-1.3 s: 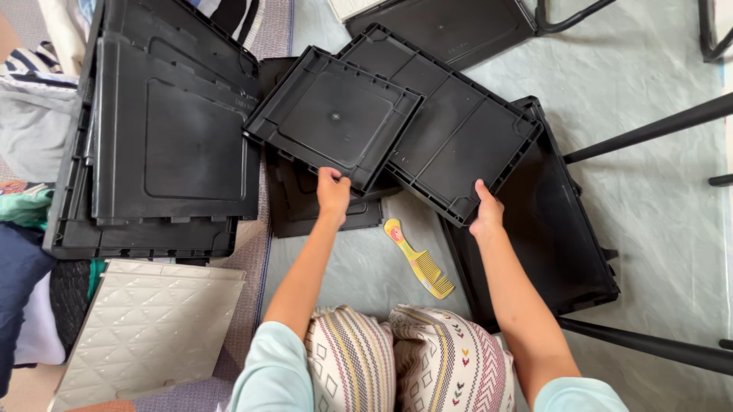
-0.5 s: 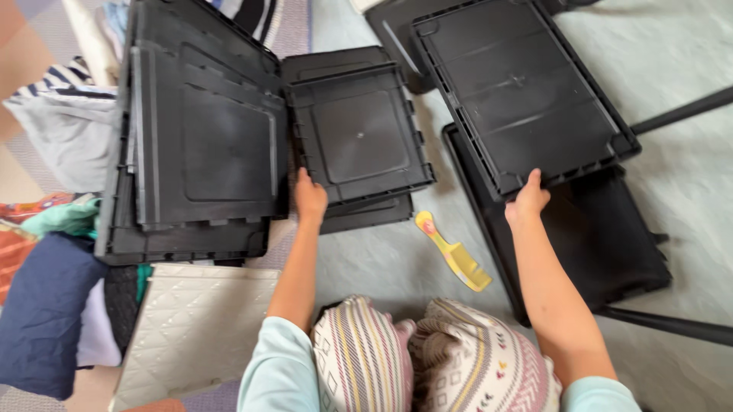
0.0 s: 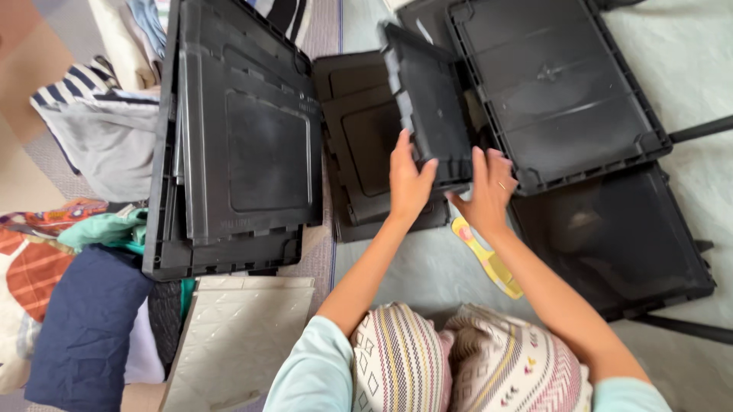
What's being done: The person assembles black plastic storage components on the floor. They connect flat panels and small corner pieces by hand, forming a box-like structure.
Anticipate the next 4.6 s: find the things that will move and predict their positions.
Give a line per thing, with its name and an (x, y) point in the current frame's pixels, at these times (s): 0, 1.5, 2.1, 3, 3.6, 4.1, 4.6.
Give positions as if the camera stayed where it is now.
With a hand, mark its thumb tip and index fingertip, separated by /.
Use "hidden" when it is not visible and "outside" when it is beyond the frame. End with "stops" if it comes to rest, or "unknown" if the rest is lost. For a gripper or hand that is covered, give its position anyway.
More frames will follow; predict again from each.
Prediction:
small square black panel: (426, 105) (389, 122) (306, 109) (354, 133) (459, 113) (480, 145) (481, 140)
stack of square black panels: (254, 140) (257, 137) (286, 121) (331, 131) (386, 125) (376, 137) (372, 129)
left hand: (434, 160)/(405, 128) (255, 166)/(199, 147) (271, 125)/(240, 127) (322, 159)/(290, 150) (398, 148)/(365, 141) (413, 146)/(405, 141) (334, 158)/(296, 149)
right hand: (452, 197)/(481, 156) (395, 182)/(406, 158) (321, 207)/(344, 181) (322, 198)/(356, 146) (438, 170)/(478, 106) (467, 163)/(498, 150) (467, 161)/(492, 148)

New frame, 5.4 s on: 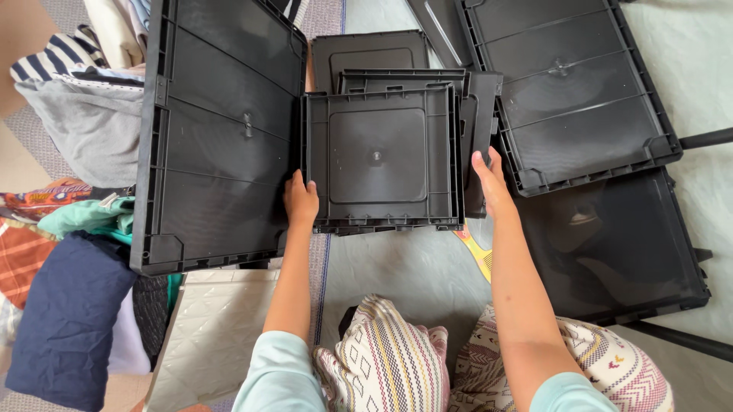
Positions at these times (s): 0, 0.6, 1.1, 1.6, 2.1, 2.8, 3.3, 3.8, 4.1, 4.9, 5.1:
small square black panel: (481, 137) (514, 129) (561, 101) (445, 117) (416, 142) (424, 155) (407, 166) (349, 225) (252, 307) outside outside
stack of square black panels: (378, 157) (398, 141) (391, 138) (412, 177) (407, 138) (418, 151) (397, 160) (336, 214) (230, 306) outside outside
left hand: (313, 181)/(298, 169) (334, 176)/(321, 167) (338, 176)/(317, 167) (340, 156)/(345, 160) (363, 179)/(338, 161) (360, 184)/(358, 192) (342, 219)/(340, 212) (286, 328)/(279, 295) outside/(208, 395) outside outside
right hand: (477, 154)/(490, 146) (512, 158)/(515, 154) (588, 144)/(596, 140) (473, 169)/(470, 166) (464, 189)/(458, 172) (484, 156)/(485, 154) (472, 162)/(479, 134) (421, 208)/(411, 169) (308, 293)/(290, 256) outside outside

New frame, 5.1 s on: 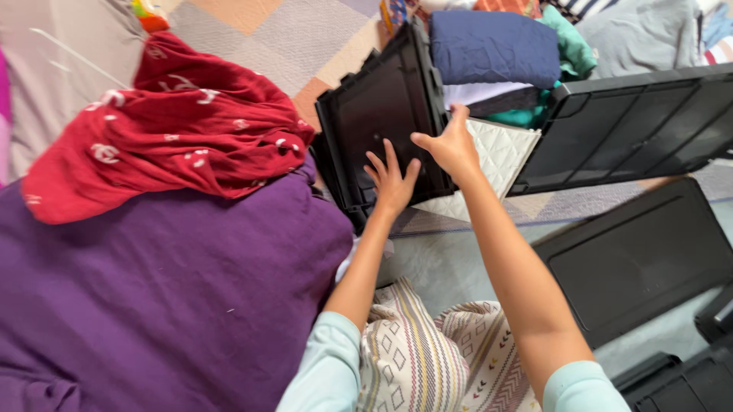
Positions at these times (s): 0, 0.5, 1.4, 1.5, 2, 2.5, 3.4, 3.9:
small square black panel: (378, 128) (358, 131) (366, 151) stops
large ribbed black panel: (689, 389) (689, 389) (689, 389) (689, 389) outside outside outside outside
stack of square black panels: (387, 117) (418, 104) (445, 153) stops
left hand: (416, 165)/(386, 145) (448, 171)/(415, 137) (587, 257)/(596, 244) (587, 265)/(594, 253) (578, 316)/(607, 310) (584, 303)/(610, 296) (621, 351)/(611, 335) (627, 361)/(613, 346)
right hand: (419, 138)/(454, 108) (474, 132)/(478, 118) (649, 262)/(646, 251) (649, 288)/(647, 279) (665, 392)/(714, 405) outside outside outside

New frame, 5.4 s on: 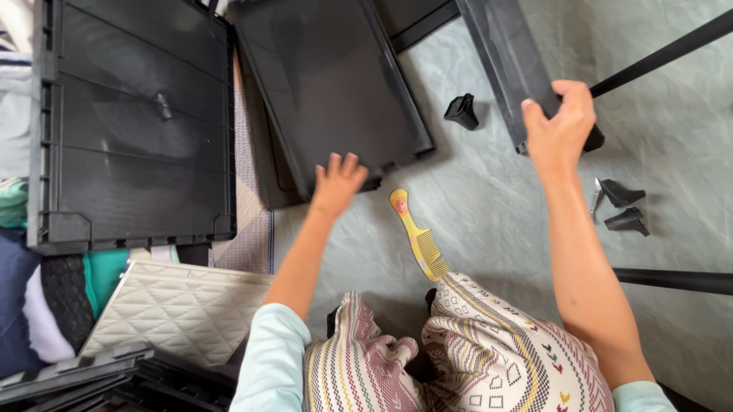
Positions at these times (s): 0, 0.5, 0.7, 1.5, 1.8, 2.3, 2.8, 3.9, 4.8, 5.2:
large ribbed black panel: (518, 63) (526, 60) (490, 58) (337, 70) (289, 78) (270, 91) (275, 92) (283, 66) (288, 83) (291, 77)
smooth glossy black tray panel: (334, 86) (215, 102) stops
black plastic corner foot: (462, 111) (462, 111) (462, 111) (462, 111) (462, 111) (358, 119) (294, 205) (161, 252) (162, 259) (208, 242)
left hand: (349, 184)/(359, 169) (385, 148)/(383, 131) (429, 120)/(435, 107) (289, 145)/(279, 115) (234, 170)/(231, 141) (248, 186)/(230, 150) (281, 125)/(250, 82) (284, 81)/(286, 62) (289, 83)/(292, 69) (304, 90)/(304, 69)
right hand: (531, 104)/(551, 91) (554, 97)/(570, 93) (492, 111)/(515, 95) (478, 114)/(484, 101) (440, 137)/(440, 120) (419, 149)/(416, 124) (407, 148)/(406, 117) (348, 159)/(328, 120) (354, 154)/(352, 128) (358, 101)/(351, 111)

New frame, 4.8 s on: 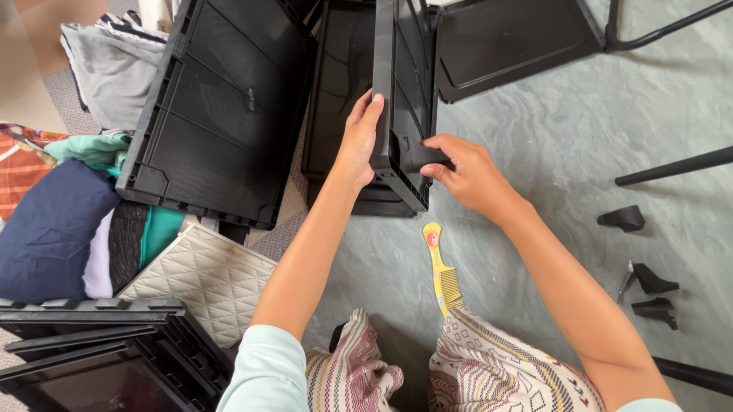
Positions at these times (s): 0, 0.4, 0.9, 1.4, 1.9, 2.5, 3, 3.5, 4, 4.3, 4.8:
large ribbed black panel: (404, 92) (411, 85) (415, 87) (430, 70) (426, 66) (428, 59) (425, 71) (429, 72) (466, 37) (488, 24) (497, 79)
black plastic corner foot: (419, 156) (428, 143) (439, 146) (438, 134) (450, 122) (457, 109) (463, 113) (455, 121) (482, 105) (505, 94) (575, 117)
left hand: (380, 97)/(382, 87) (393, 105)/(394, 88) (402, 101)/(403, 83) (404, 118)/(411, 81) (409, 81)/(416, 50) (415, 88)/(421, 54) (412, 90)/(417, 58) (418, 67)/(424, 35) (425, 141)/(447, 74) (455, 97)/(464, 77) (507, 135)/(525, 100)
right hand: (423, 169)/(426, 146) (440, 124)/(428, 131) (434, 147)/(430, 127) (433, 153)/(440, 121) (443, 146)/(457, 111) (442, 130)/(456, 104) (460, 130)/(469, 100) (423, 159)/(459, 113) (447, 119)/(475, 112) (470, 111)/(491, 94) (582, 108)/(573, 113)

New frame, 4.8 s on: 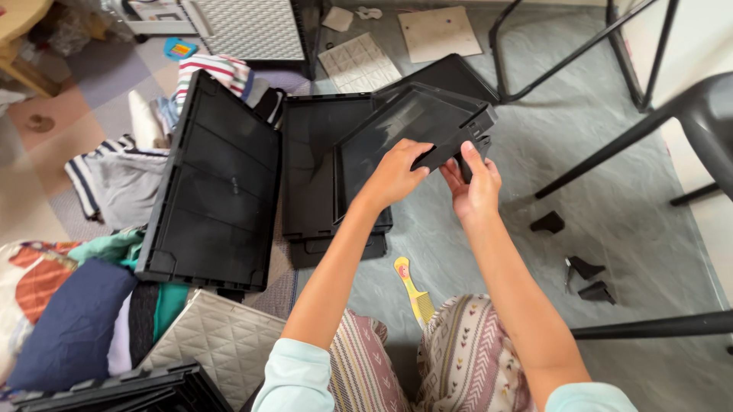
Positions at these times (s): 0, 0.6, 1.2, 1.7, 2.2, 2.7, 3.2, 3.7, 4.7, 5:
large ribbed black panel: (407, 135) (423, 128) (482, 92) (458, 133) (455, 129) (457, 126) (454, 125) (451, 126) (458, 152) (454, 155)
black plastic corner foot: (472, 153) (482, 135) (499, 156) (488, 169) (485, 180) (483, 183) (478, 183) (491, 187) (565, 185) (566, 185)
left hand: (423, 173)/(430, 147) (391, 196)/(379, 193) (472, 112)/(477, 116) (450, 143)/(456, 133) (441, 138)/(448, 126) (436, 139)/(457, 126) (435, 141)/(447, 125) (434, 154)/(449, 135) (537, 215)/(545, 174) (542, 216)/(542, 178)
right hand: (469, 146)/(469, 151) (489, 129)/(482, 136) (491, 170)/(497, 146) (485, 176)/(485, 161) (483, 190)/(484, 179) (479, 187)/(479, 181) (468, 191)/(474, 181) (489, 191)/(487, 176) (543, 219)/(570, 186) (545, 217)/(567, 191)

